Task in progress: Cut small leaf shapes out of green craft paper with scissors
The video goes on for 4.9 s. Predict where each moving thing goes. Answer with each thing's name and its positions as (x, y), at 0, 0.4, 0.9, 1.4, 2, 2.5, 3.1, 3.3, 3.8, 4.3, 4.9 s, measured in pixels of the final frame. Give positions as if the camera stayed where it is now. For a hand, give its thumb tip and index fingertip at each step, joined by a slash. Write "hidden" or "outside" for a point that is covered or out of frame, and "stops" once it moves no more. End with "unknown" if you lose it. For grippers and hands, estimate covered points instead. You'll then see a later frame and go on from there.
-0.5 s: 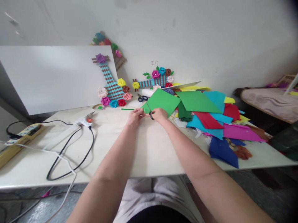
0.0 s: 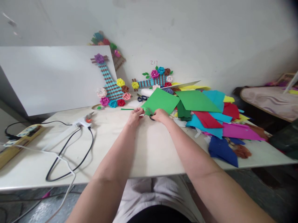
right hand: (152, 118)/(154, 116) (150, 110)/(148, 112) (147, 112)/(146, 112) (148, 112)/(146, 112) (147, 112)/(146, 112) (147, 112)/(146, 112) (147, 112)/(146, 112) (147, 112)/(146, 112) (149, 110)/(147, 113) (148, 110)/(147, 112) (146, 112)/(147, 114)

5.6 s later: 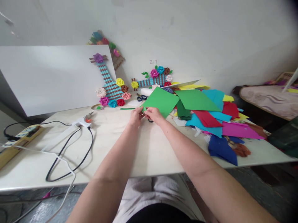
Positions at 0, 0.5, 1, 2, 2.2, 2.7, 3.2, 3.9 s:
left hand: (143, 106)/(142, 109) (145, 108)/(143, 111) (148, 109)/(145, 112) (150, 111)/(147, 114) (151, 112)/(147, 115) (150, 112)/(147, 116) (150, 114)/(147, 117) (147, 110)/(145, 115)
right hand: (143, 112)/(146, 115) (144, 110)/(147, 113) (147, 108)/(149, 111) (148, 107)/(151, 111) (148, 108)/(151, 111) (149, 107)/(152, 111) (147, 109)/(150, 112) (147, 109)/(149, 112)

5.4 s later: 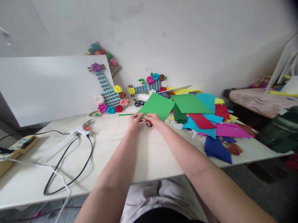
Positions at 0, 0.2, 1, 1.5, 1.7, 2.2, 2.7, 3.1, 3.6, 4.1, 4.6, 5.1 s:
black-handled scissors: (149, 123) (149, 123) (149, 123) (148, 121) (148, 120) (148, 116) (152, 115) (148, 117) (148, 118) (145, 117) stops
small green paper piece: (143, 116) (144, 116) (144, 116) (143, 117) (143, 117) (141, 115) (141, 115) (140, 112) stops
left hand: (144, 113)/(142, 117) (144, 113)/(143, 117) (144, 114)/(143, 118) (143, 114)/(142, 116) (143, 114)/(141, 116) (141, 113)/(139, 115) (141, 114)/(139, 116) (141, 114)/(140, 114) (140, 113)/(139, 114) (139, 113)/(138, 113) stops
right hand: (142, 116)/(146, 119) (143, 115)/(146, 118) (144, 115)/(146, 118) (150, 121)/(152, 119) (150, 122)/(151, 120) (148, 119)/(149, 117) (147, 116)/(152, 118) (143, 116)/(145, 118) (144, 121)/(145, 120) stops

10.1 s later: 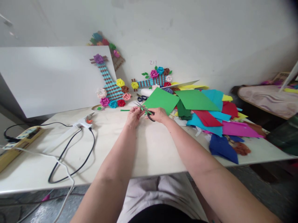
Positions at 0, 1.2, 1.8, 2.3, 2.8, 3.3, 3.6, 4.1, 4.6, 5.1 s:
black-handled scissors: (147, 110) (146, 110) (146, 111) (147, 111) (147, 111) (147, 111) (151, 109) (154, 110) (153, 113) (154, 117)
right hand: (146, 117)/(149, 115) (146, 117)/(148, 114) (146, 116)/(148, 114) (147, 116)/(148, 113) (147, 116)/(149, 114) (147, 116)/(149, 114) (149, 112)/(151, 109) (152, 114)/(156, 112) (156, 115)/(157, 113) (154, 110)/(153, 111)

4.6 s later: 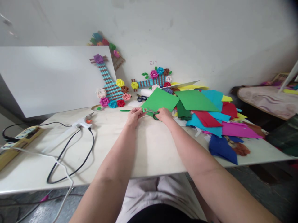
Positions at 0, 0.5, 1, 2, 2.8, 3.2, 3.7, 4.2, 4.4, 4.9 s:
right hand: (156, 115)/(157, 113) (154, 110)/(153, 111) (148, 111)/(146, 112) (147, 112)/(145, 112) stops

